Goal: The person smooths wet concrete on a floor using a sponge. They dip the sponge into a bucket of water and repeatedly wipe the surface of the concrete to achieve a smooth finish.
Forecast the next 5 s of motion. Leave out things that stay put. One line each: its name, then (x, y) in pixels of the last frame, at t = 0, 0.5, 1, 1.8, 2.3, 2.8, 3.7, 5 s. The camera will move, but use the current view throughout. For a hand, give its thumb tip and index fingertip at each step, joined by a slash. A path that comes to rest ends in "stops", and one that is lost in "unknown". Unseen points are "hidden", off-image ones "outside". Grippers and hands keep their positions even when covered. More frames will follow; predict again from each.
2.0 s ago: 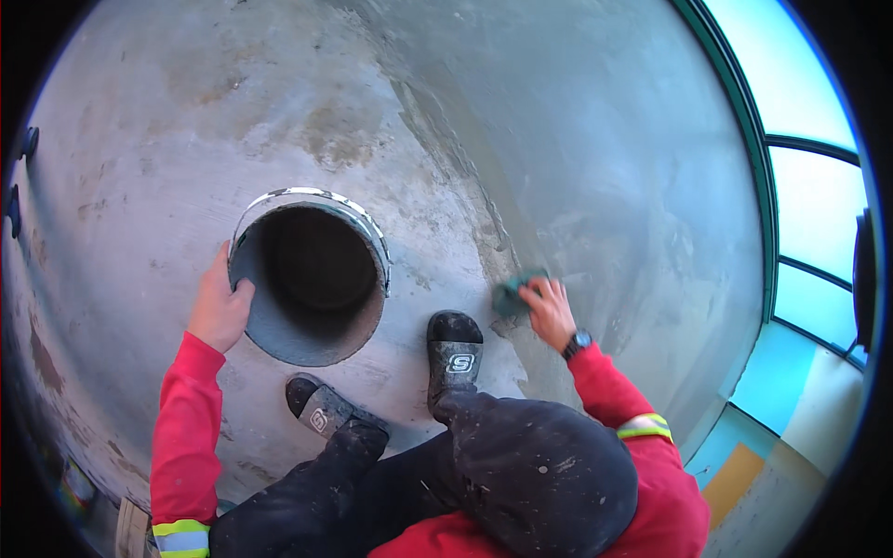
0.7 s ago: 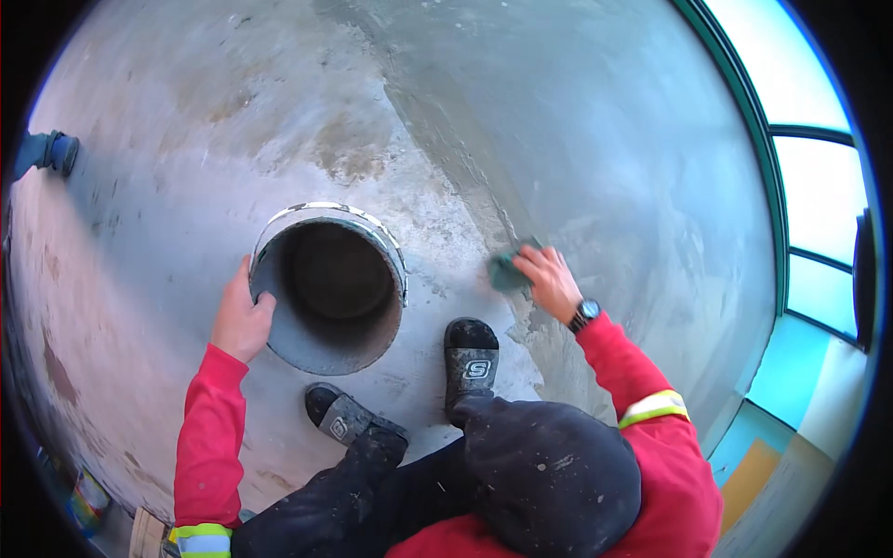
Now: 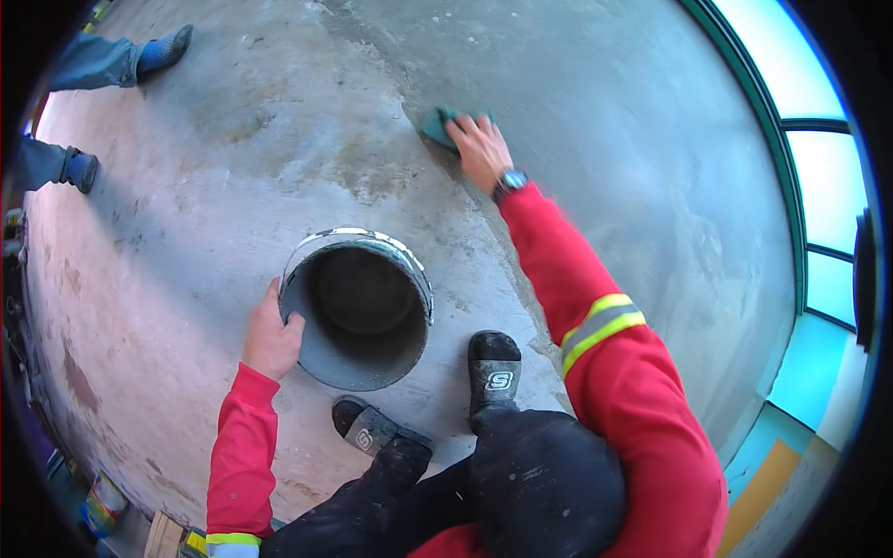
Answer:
green and white plastic bucket: (356, 308) (350, 309) (353, 309) (351, 313) (338, 305) (330, 302) (320, 290) hidden
green sponge: (449, 128) (540, 300) (415, 80) (444, 146) (501, 222) (460, 165) (543, 304) (565, 353)
left hand: (292, 309)/(287, 273) (290, 309)/(288, 272) (289, 309)/(278, 272) (289, 313)/(290, 274) (279, 315)/(283, 278) (276, 315)/(278, 276) (263, 306)/(270, 269) unknown
right hand: (466, 140)/(453, 123) (560, 300)/(549, 288) (430, 91)/(431, 75) (454, 159)/(456, 148) (505, 241)/(506, 236) (460, 174)/(463, 169) (543, 317)/(548, 301) (565, 357)/(571, 348)

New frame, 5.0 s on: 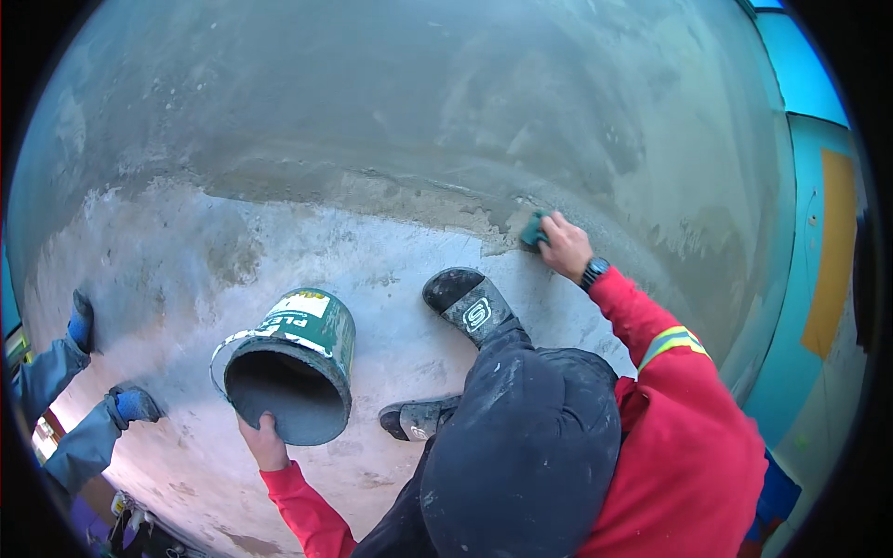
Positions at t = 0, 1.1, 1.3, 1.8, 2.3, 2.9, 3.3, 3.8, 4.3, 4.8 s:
green sponge: (536, 230) (471, 193) (434, 199) (540, 204) (568, 229) (377, 192) (574, 241) (535, 243) (487, 226) (462, 217)
right hand: (539, 234)/(538, 221) (481, 201)/(485, 190) (460, 203)/(459, 191) (544, 212)/(548, 203) (571, 233)/(571, 223) (399, 204)/(391, 194) (571, 238)/(572, 229) (533, 239)/(531, 231) (501, 222)/(499, 212) (487, 223)/(482, 210)

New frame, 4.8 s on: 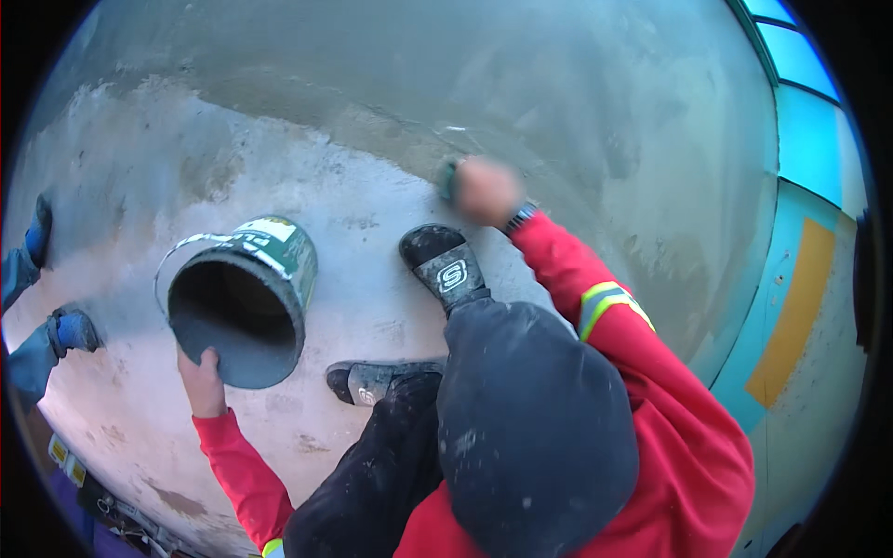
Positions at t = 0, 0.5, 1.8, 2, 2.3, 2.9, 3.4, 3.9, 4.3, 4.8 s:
green and white plastic bucket: (243, 300) (244, 301) (252, 302) (253, 302) (253, 302) (253, 300) (254, 306) (268, 263) (263, 249) (265, 213)
green sponge: (452, 181) (422, 158) (336, 100) (240, 89) (425, 157) (282, 113) (499, 189) (216, 46) (216, 177) hidden
right hand: (476, 192)/(474, 179) (442, 162)/(443, 152) (344, 121)/(357, 85) (269, 94)/(260, 73) (446, 159)/(433, 141) (297, 105)/(292, 95) (502, 193)/(504, 175) (224, 63)/(220, 50) (225, 169)/(190, 158) (264, 224)/(247, 225)

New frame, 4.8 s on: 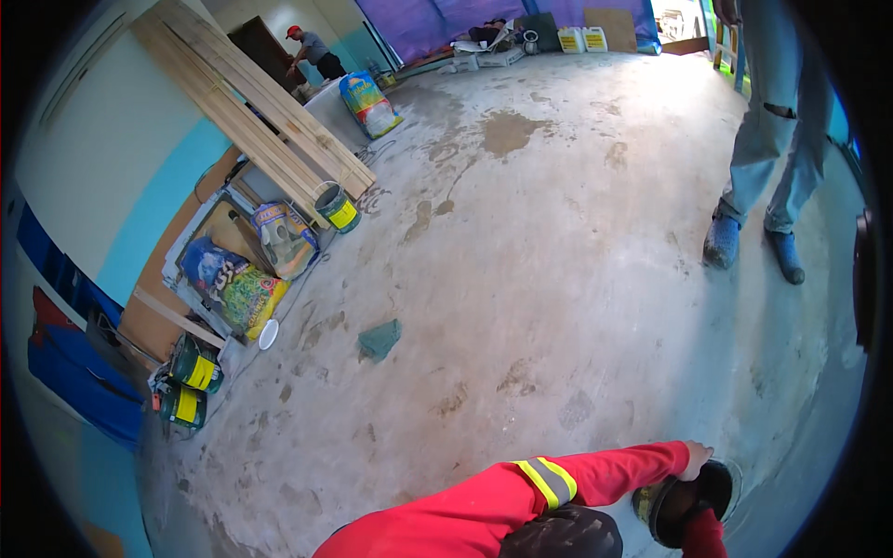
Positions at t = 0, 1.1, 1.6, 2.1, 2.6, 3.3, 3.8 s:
green and white plastic bucket: (687, 502) (684, 517) (685, 520) (684, 521) (673, 517) (681, 522) (681, 524)
left hand: (690, 468)/(703, 450) (691, 504)/(707, 486) (691, 511)/(708, 491) (686, 518)/(710, 492) (680, 511)/(706, 487) (686, 516)/(713, 494) (686, 517)/(714, 495)
right hand: (678, 490)/(686, 477) (683, 505)/(701, 494) (689, 527)/(704, 521) (685, 528)/(699, 525) (682, 496)/(687, 497) (684, 494)/(684, 501) (688, 490)/(685, 498)

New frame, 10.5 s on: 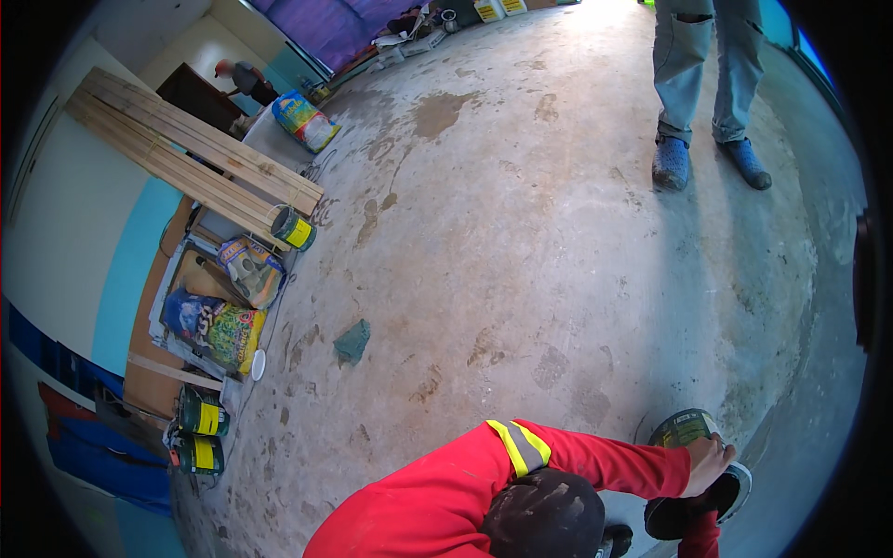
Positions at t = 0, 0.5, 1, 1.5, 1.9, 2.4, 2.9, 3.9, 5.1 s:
green and white plastic bucket: (694, 472) (691, 475) (689, 472) (686, 482) (689, 479) (692, 453) (707, 318) (657, 306) (656, 299)
green sponge: hidden hidden hidden (672, 441) (654, 451) (702, 455) (824, 415) (822, 324) (763, 426)
left hand: (699, 473)/(726, 438) (697, 478)/(727, 446) (691, 451)/(715, 429) (686, 451)/(711, 431) (690, 448)/(713, 428) (686, 408)/(704, 392) (673, 291)/(683, 271) (632, 280)/(632, 263) (629, 273)/(629, 254)
right hand: (687, 456)/(700, 455) (680, 444)/(693, 440) (655, 456)/(664, 447) (668, 442)/(668, 433) (663, 436)/(674, 417) (703, 452)/(720, 427) (835, 393)/(836, 394) (822, 311)/(822, 319) (767, 445)/(779, 419)

